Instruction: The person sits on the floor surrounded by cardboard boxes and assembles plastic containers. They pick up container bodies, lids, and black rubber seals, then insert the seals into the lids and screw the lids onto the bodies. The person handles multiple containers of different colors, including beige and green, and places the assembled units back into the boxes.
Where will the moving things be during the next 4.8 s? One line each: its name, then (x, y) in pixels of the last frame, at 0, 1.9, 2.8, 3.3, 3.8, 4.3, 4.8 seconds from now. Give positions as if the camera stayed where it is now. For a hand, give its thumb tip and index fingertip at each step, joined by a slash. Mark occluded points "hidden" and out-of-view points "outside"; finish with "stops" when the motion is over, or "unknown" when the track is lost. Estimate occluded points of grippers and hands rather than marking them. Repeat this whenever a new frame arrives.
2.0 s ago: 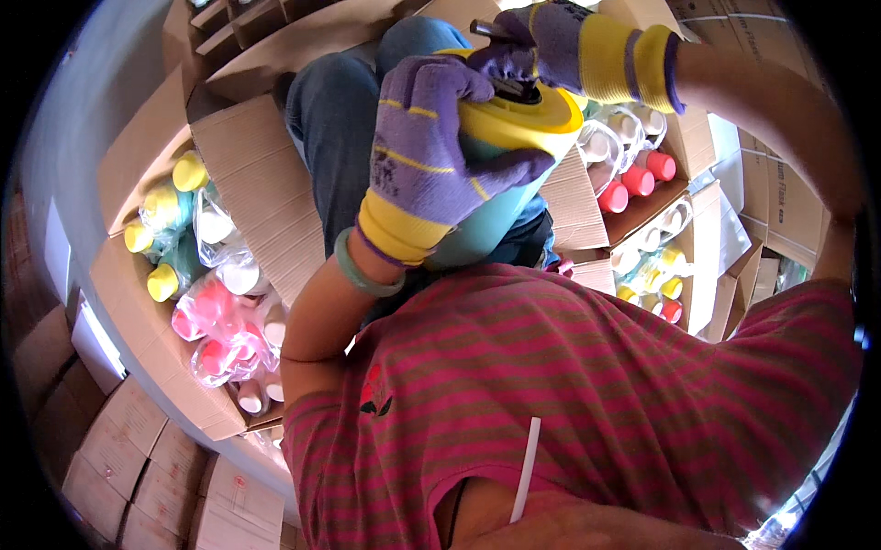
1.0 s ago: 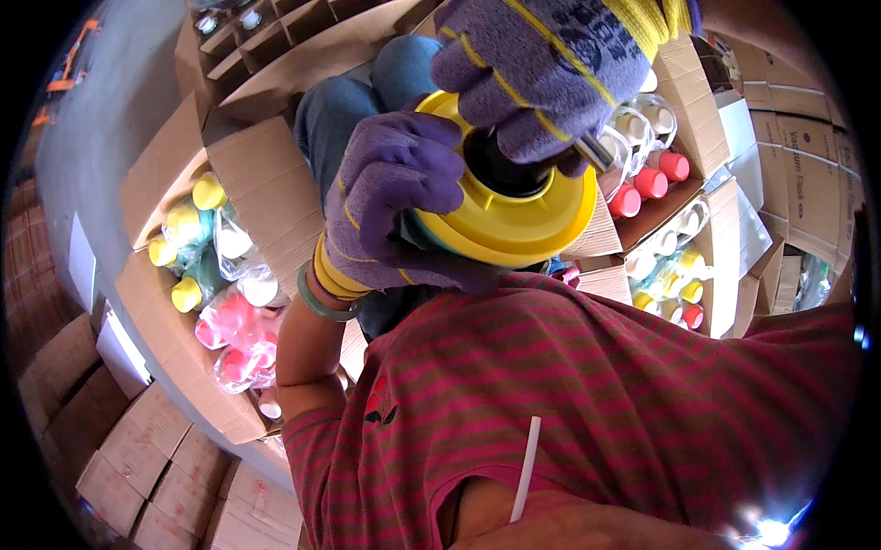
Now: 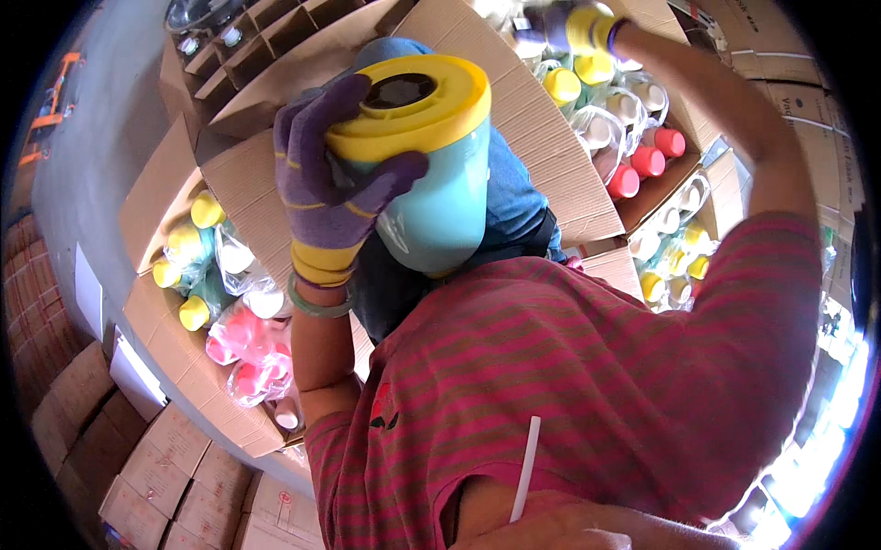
green flask with yellow base and cap: (427, 165) (361, 134) (361, 134) (346, 155) (369, 91) (603, 98) (646, 179)
small metal tool: (523, 23) hidden hidden (540, 90) stops
clear plastic bag: hidden (261, 4) (313, 39) (316, 115) (421, 42) (594, 95) (637, 165)
left hand: (427, 164)/(367, 93) (252, 18)/(225, 6) (288, 139)/(278, 122) (405, 292)/(379, 246) (377, 171)/(315, 174) outside (616, 59)/(606, 53)
right hand: (513, 57)/(528, 42) outside (435, 46)/(418, 47) (459, 243)/(452, 230) (379, 160)/(391, 102) (644, 146)/(641, 130) (663, 220)/(673, 213)

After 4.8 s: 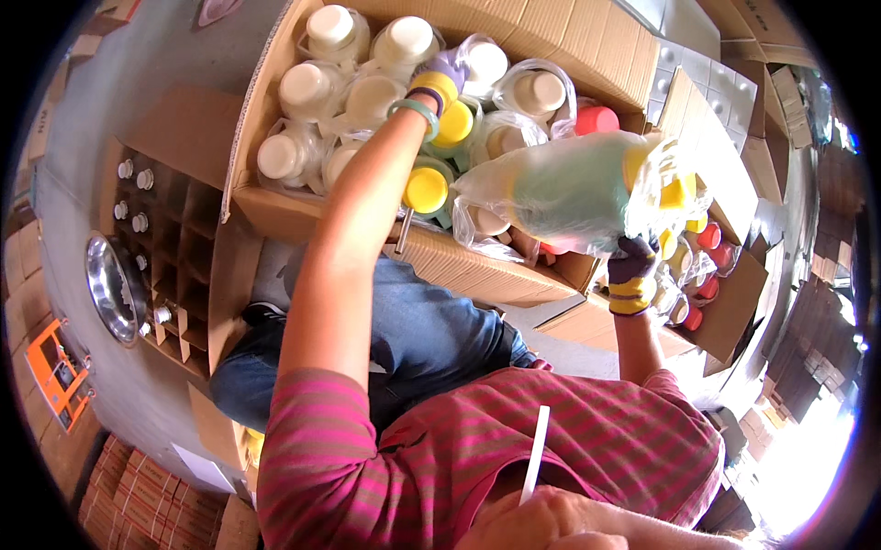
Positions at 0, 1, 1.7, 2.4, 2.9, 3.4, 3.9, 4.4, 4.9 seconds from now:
green flask with yellow base and cap: (585, 190) (466, 72) stops
clear plastic bag: (564, 190) (475, 80) (368, 481) hidden hidden hidden hidden hidden hidden
beige flask body: (479, 71) (272, 522) (260, 421) (368, 437) (359, 417) (343, 429) (337, 454) (347, 446) (339, 439)
clear plastic bag: (471, 71) outside (276, 422) (331, 423) (276, 400) (244, 405) (336, 407) (434, 399) (434, 399)
round beige base lid with black center: hidden hidden hidden hidden hidden (277, 427) (273, 470) (273, 456) (265, 452)
beige cup-shaped flask cap: (485, 62) (216, 440) (326, 496) (406, 519) (455, 483) (403, 473) hidden hidden hidden
left hand: (467, 66)/(453, 61) (151, 544)/(142, 537) (331, 457)/(292, 469) (336, 438)/(304, 435) (240, 427)/(225, 408) (233, 437)/(202, 426) (272, 491)/(272, 473) (256, 461)/(251, 433) (265, 548)/(231, 531)
right hand: (621, 241)/(631, 220) (427, 89)/(446, 77) (341, 472)/(269, 430) outside (447, 474)/(418, 465) (273, 422)/(232, 413) (434, 411)/(417, 407) (280, 468)/(265, 463) (203, 271)/(155, 286)

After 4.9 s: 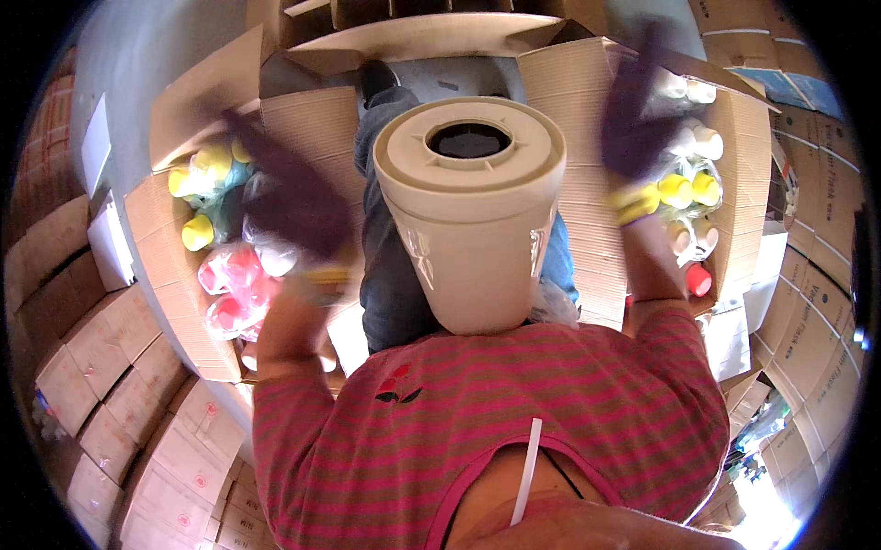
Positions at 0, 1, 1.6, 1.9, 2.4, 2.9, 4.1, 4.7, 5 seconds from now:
beige flask body: (475, 261) (475, 261) (475, 261) (475, 261) (475, 261) (475, 261) (482, 253) (496, 256) (488, 246)
round beige base lid with black center: (469, 146) (469, 146) (467, 45) outside (471, 3) outside (454, 3) stops
silver glass flask liner: hidden hidden hidden hidden hidden outside (468, 168) (477, 178) (471, 177)
left hand: (142, 262)/(145, 159) (319, 77)/(352, 28) (419, 35)/outside outside outside outside (457, 235)/(388, 104) (487, 250)/(404, 95) (447, 193)/(404, 100)
right hand: (735, 115)/(713, 55) (717, 191)/(673, 54) (458, 1)/outside outside outside outside (493, 198)/(464, 126) (510, 211)/(472, 139) (522, 255)/(465, 147)

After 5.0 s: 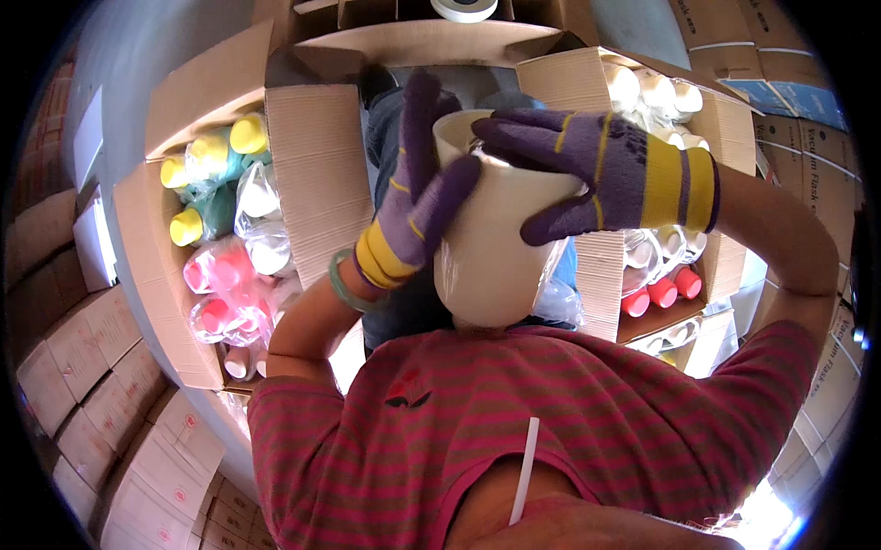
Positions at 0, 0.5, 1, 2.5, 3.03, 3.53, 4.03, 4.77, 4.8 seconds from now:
beige flask body: (496, 234) (568, 158) (600, 197) hidden (611, 196) (605, 221) (624, 231) (636, 205) (637, 204)
beige cup-shaped flask cap: hidden (460, 310) (491, 338) stops
left hand: (464, 170)/(423, 80) (488, 315)/(424, 219) (589, 333)/(420, 100) unknown
right hand: (538, 233)/(483, 126) (708, 136)/(670, 123) unknown

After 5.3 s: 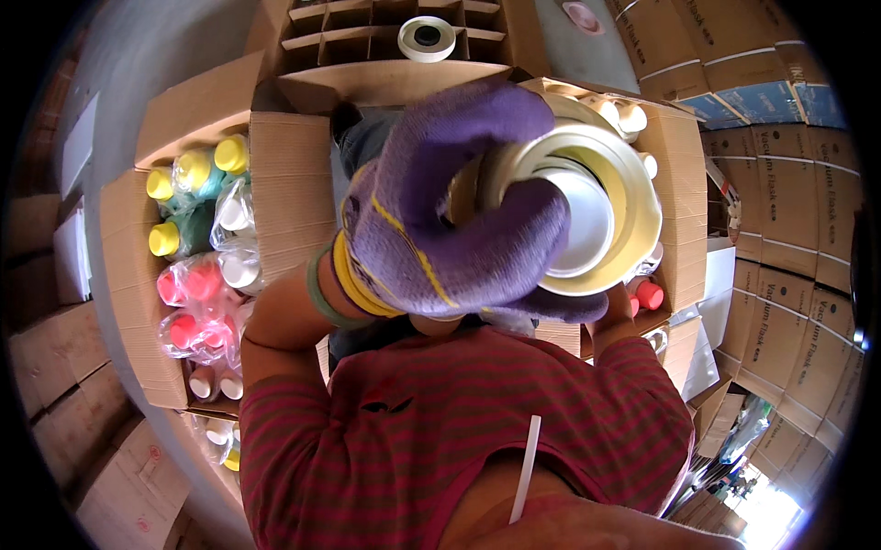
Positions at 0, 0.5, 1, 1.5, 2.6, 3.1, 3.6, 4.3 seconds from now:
beige flask body: (578, 192) (561, 182) (526, 184) (523, 168) (501, 189) (505, 224) (506, 151) (505, 166)
left hand: (560, 279)/(560, 195) (549, 268)/(525, 170) (502, 250)/(522, 143) (532, 279)/(498, 30) (483, 271)/(514, 91) (459, 305)/(509, 151) (489, 247)/(400, 8) (453, 270)/(437, 50)

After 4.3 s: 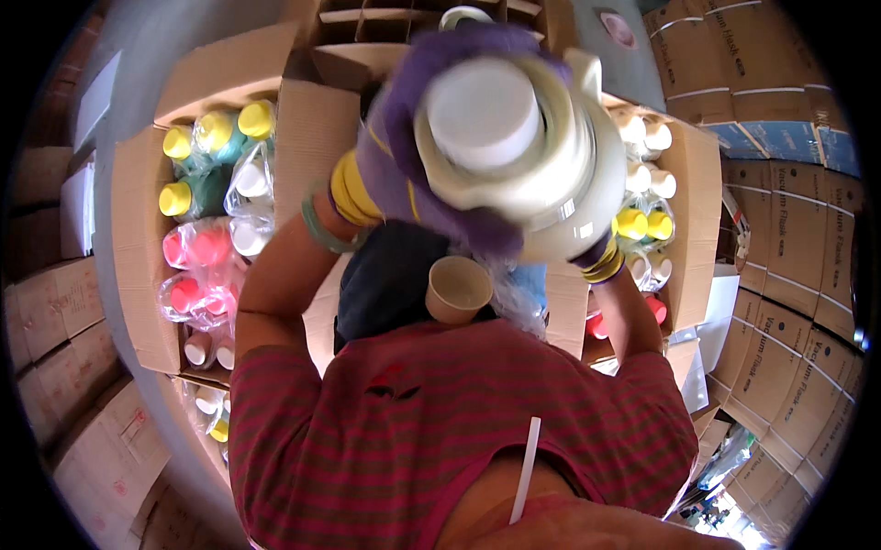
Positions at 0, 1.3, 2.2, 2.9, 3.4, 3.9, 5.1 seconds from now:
beige flask body: (544, 165) (552, 184) (465, 272) (460, 226) (460, 226) (460, 226) (477, 236)
round beige base lid with black center: (465, 18) (465, 18) (465, 18) (494, 23) outside (506, 30) (494, 103)
beige cup-shaped flask cap: (458, 289) (434, 267) hidden hidden hidden hidden hidden
left hand: (499, 257)/(518, 41) (475, 295)/(418, 202) (418, 59)/(420, 50) (473, 36)/(482, 5) (432, 13)/outside (465, 34)/outside (466, 230)/(429, 96)

